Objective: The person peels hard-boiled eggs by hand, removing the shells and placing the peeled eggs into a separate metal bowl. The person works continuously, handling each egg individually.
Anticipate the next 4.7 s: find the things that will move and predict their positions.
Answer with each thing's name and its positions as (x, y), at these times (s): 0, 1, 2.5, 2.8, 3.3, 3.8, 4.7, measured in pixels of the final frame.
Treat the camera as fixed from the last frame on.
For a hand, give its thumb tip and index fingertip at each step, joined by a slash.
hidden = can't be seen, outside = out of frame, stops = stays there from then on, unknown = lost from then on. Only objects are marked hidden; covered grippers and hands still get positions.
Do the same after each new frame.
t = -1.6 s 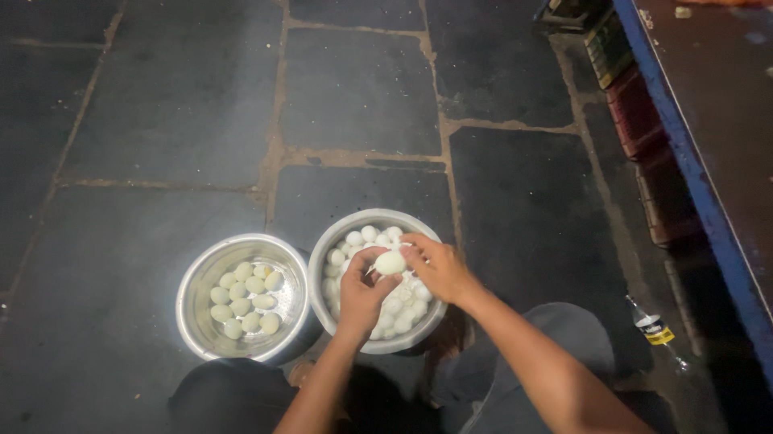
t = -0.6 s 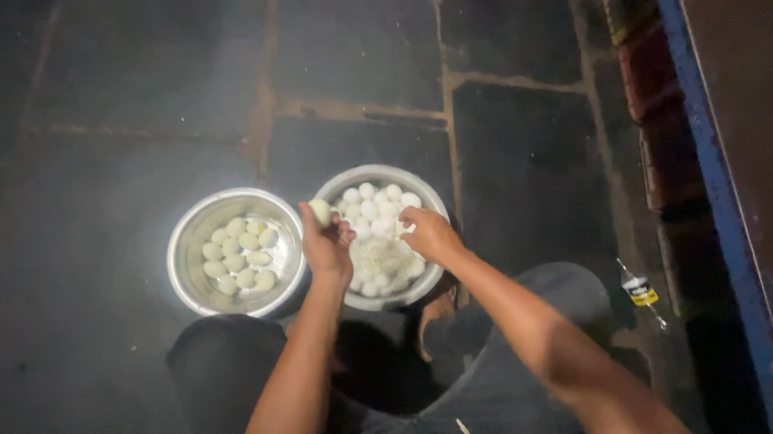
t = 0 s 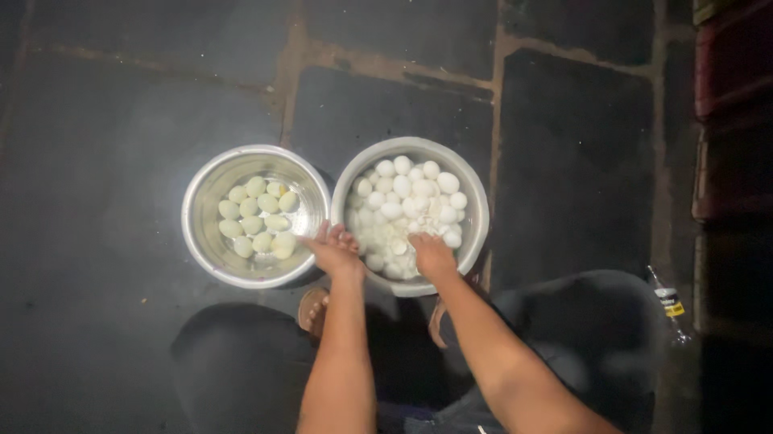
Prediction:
white boiled egg: hidden (404, 218) (424, 241) (419, 248) (424, 255) (420, 249) (438, 258)
left hand: (297, 239)/(327, 220) (405, 215)/(401, 210) (415, 238)/(424, 219) (417, 254)/(416, 231) (418, 250)/(419, 238) (407, 237)/(404, 228) (420, 243)/(436, 229)
right hand: (421, 253)/(410, 235) (408, 235)/(412, 208) (416, 261)/(421, 231) (428, 270)/(429, 236) (446, 258)/(452, 260) (456, 257)/(446, 247) (467, 257)/(459, 246)

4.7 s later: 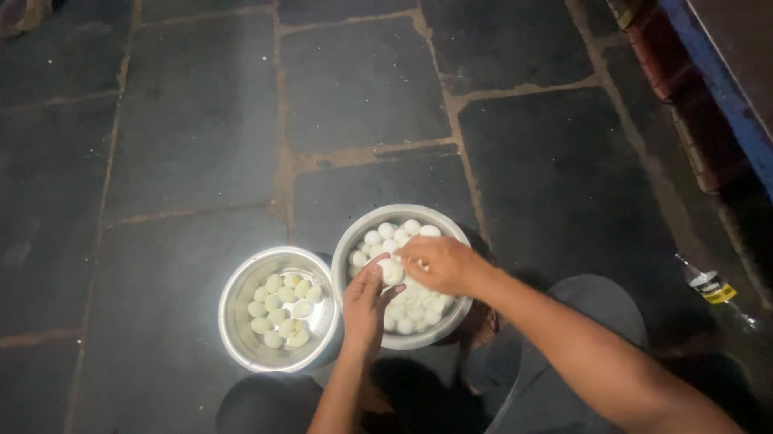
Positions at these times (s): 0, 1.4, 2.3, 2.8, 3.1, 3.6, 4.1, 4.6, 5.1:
left hand: (373, 264)/(388, 252) (384, 269)/(389, 255) (389, 269)/(388, 252) (397, 272)/(388, 255) (400, 274)/(389, 259) (388, 269)/(384, 246) (399, 270)/(391, 249) stops
right hand: (406, 263)/(401, 258) (405, 266)/(402, 260) (402, 260)/(400, 254) (404, 256)/(396, 246) (407, 251)/(400, 243) (420, 236)/(412, 230) (400, 252)/(397, 247) (400, 248)/(396, 243) (409, 244)/(404, 235)

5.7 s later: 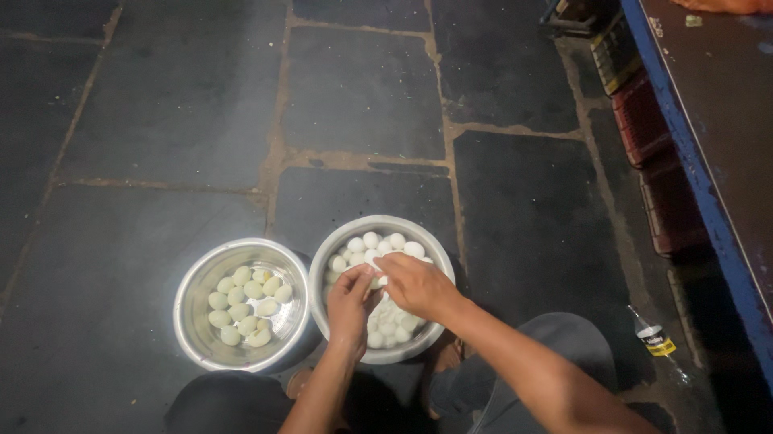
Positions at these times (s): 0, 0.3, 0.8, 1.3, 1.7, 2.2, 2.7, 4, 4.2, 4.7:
white boiled egg: (377, 277) (378, 273) (381, 274) (384, 273) (386, 275) (387, 271) (373, 272) (390, 299) (392, 302) (333, 283)
left hand: (367, 272)/(371, 268) (375, 275)/(373, 262) (385, 283)/(377, 261) (386, 287)/(378, 261) (392, 288)/(379, 256) (390, 279)/(384, 262) (357, 278)/(372, 256) (266, 325)/(249, 309) (270, 326)/(256, 308) (259, 328)/(256, 315)
right hand: (385, 281)/(376, 260) (393, 275)/(384, 259) (393, 271)/(391, 261) (410, 250)/(405, 247) (395, 267)/(390, 263) (395, 262)/(391, 253) (408, 250)/(403, 242) (404, 316)/(404, 314) (384, 313)/(386, 310) (268, 275)/(257, 273)

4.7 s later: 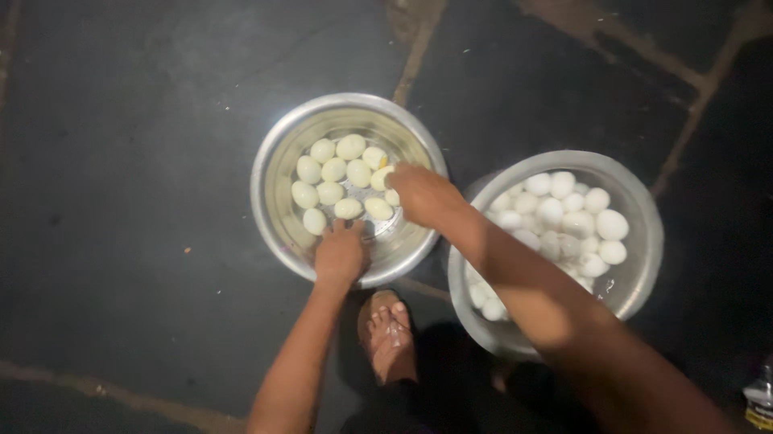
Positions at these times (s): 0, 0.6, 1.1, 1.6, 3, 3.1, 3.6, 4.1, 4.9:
white boiled egg: (477, 233) (397, 164) (397, 164) (397, 164) (397, 164) (397, 164) (397, 164) (397, 164) hidden
peeled boiled egg: (382, 178) (382, 178) (382, 178) (382, 178) (382, 178) (382, 178) (382, 178) (385, 184) (386, 203)
left hand: (364, 243)/(363, 225) (375, 245)/(372, 221) (364, 234)/(363, 203) (367, 224)/(369, 204) (357, 242)/(363, 218) (357, 239)/(365, 215) (374, 243)/(373, 210) (378, 234)/(369, 216) (379, 229)/(367, 209)
right hand: (402, 193)/(388, 183) (370, 234)/(374, 222) (384, 218)/(384, 211) (390, 219)/(390, 208) (389, 226)/(394, 211) (389, 234)/(389, 216) (382, 238)/(375, 223) (380, 212)/(370, 188) (397, 201)/(396, 191)

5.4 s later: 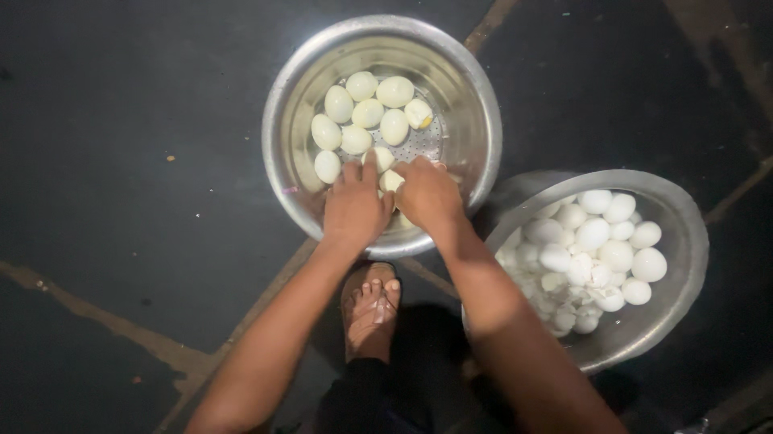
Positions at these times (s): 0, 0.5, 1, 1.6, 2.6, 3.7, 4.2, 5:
peeled egg with exposed yolk: (418, 113) (411, 117) (416, 130) (421, 146) stops
peeled boiled egg: (394, 127) (394, 127) (399, 138) (411, 137) (411, 137) (400, 154) (395, 138) (395, 138)
peeled boiled egg: (379, 159) (382, 166) (384, 164) (365, 179) stops
peeled boiled egg: (355, 140) (355, 140) (355, 140) (371, 146) hidden (358, 165) (345, 154) (345, 154)
left hand: (391, 197)/(368, 151) (394, 205)/(373, 158) (395, 206)/(375, 157) (357, 183)/(336, 158) (351, 177)/(330, 130) (366, 189)/(366, 157) (366, 182)/(362, 162) (360, 184)/(362, 164)
right hand: (404, 188)/(395, 170) (411, 148)/(406, 119) (399, 155)/(391, 133) (384, 167)/(370, 156) (389, 175)/(375, 116) (397, 163)/(393, 144) (377, 210)/(383, 165) (372, 214)/(384, 171)

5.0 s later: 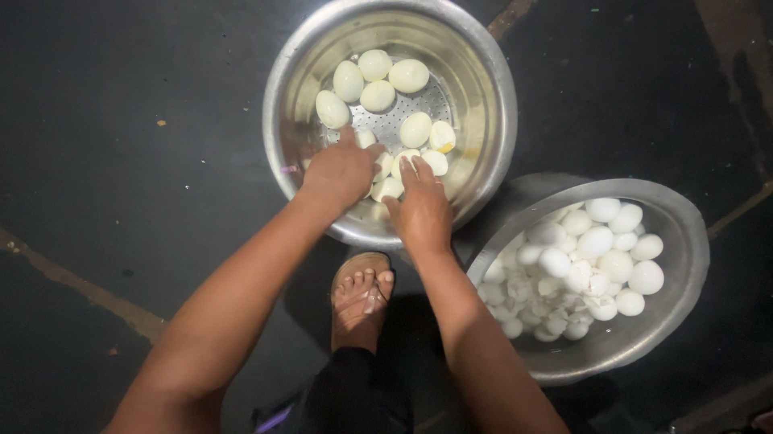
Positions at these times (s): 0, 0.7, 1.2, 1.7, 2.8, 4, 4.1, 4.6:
left hand: (376, 170)/(379, 149) (358, 167)/(378, 148) (376, 162)/(379, 148) (372, 154)/(379, 146) (357, 152)/(385, 138) (376, 169)/(386, 138) stops
right hand: (386, 202)/(403, 159) (388, 201)/(404, 156) (389, 196)/(407, 151) (391, 196)/(409, 156) (395, 192)/(414, 150) stops

